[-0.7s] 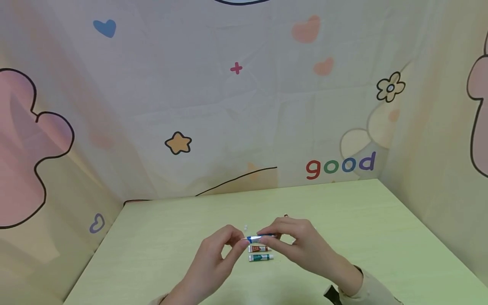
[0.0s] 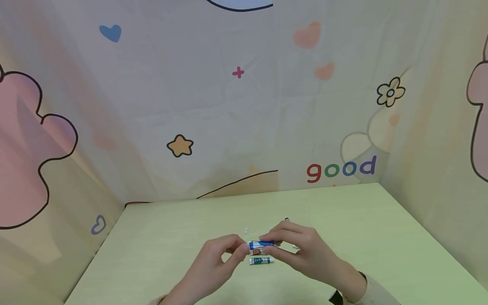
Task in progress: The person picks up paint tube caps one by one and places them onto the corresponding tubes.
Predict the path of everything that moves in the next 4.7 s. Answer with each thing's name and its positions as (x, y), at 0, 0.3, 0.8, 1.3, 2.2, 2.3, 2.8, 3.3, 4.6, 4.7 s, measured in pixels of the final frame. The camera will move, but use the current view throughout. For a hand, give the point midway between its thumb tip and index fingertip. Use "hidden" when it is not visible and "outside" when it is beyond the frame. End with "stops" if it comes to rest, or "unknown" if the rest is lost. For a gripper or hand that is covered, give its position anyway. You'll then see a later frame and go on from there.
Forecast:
blue paint tube: (260, 245) (259, 245) (257, 243) (254, 240) (254, 221) (254, 219) (253, 223) (258, 230) (259, 236) (259, 236)
left hand: (253, 243) (251, 241) (249, 239) (249, 235) (248, 218) (248, 216) (248, 217) (252, 224) (252, 232) (253, 232)
right hand: (265, 242) (261, 242) (260, 241) (260, 237) (261, 217) (261, 216) (260, 217) (264, 224) (265, 228) (265, 228)

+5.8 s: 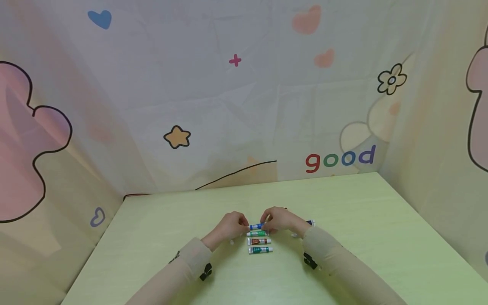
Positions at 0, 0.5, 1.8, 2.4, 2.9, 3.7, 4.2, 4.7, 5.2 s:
red paint tube: hidden hidden (288, 215) (286, 213) (286, 213) (285, 213) (290, 194) (295, 182) (289, 190)
small white tube cap: hidden hidden (228, 235) hidden hidden hidden hidden (219, 193) (217, 197)
left hand: (251, 223) (251, 223) (229, 225) (235, 231) (235, 231) (231, 231) (226, 207) (225, 192) (222, 195)
right hand: (263, 221) (264, 221) (289, 209) (286, 214) (286, 214) (287, 212) (290, 194) (292, 182) (288, 191)

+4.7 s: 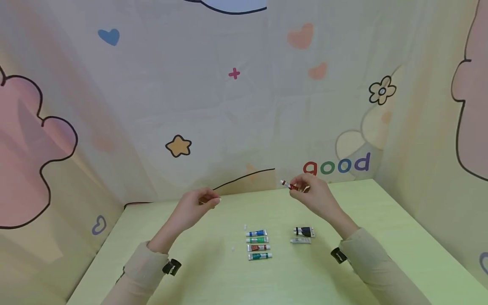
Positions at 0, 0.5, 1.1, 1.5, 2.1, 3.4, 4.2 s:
red paint tube: (293, 187) (287, 195) (274, 214) (267, 222) (261, 229) (255, 231) (255, 234)
small white tube cap: (219, 198) (217, 202) (221, 215) (227, 220) (231, 226) (239, 232) (240, 232)
left hand: (225, 198) (222, 200) (226, 211) (231, 215) (235, 219) (241, 226) (242, 227)
right hand: (290, 187) (286, 195) (274, 213) (268, 222) (262, 227) (255, 229) (256, 231)

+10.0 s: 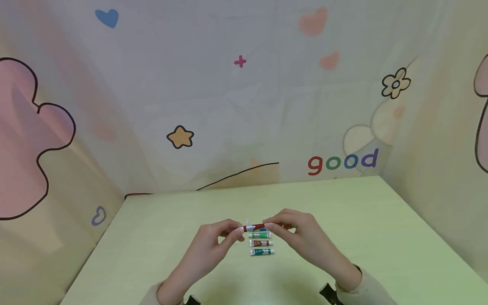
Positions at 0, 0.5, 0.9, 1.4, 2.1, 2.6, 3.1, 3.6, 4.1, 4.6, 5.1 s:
red paint tube: (255, 227) (261, 238) (266, 250) (266, 257) stops
small white tube cap: (241, 229) (248, 239) hidden hidden hidden hidden hidden (254, 261) stops
left hand: (249, 226) (254, 234) (258, 246) (257, 253) (257, 255) (257, 254) (256, 254) (251, 246) (234, 225) (224, 218) (230, 226)
right hand: (266, 221) (271, 230) (275, 240) (276, 249) (275, 251) (276, 251) (276, 251) (279, 249) (290, 231) (305, 210) (307, 220)

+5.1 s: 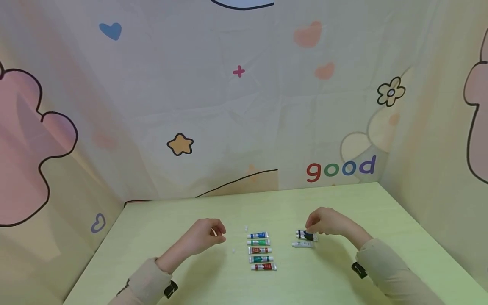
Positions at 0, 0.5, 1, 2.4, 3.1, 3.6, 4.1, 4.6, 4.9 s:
white paint tube: (303, 245) (300, 245) (300, 245) (301, 233) (292, 210) (280, 211) (270, 221) (265, 229) (265, 231)
small white tube cap: (233, 251) (233, 251) (233, 250) (223, 235) (220, 214) (225, 210) (238, 222) (246, 227) (246, 228)
left hand: (229, 232) (236, 243) (239, 248) (228, 230) (226, 210) (231, 207) (243, 218) (249, 224) (251, 225)
right hand: (305, 226) (303, 239) (303, 240) (304, 230) (294, 210) (283, 211) (273, 220) (268, 227) (268, 229)

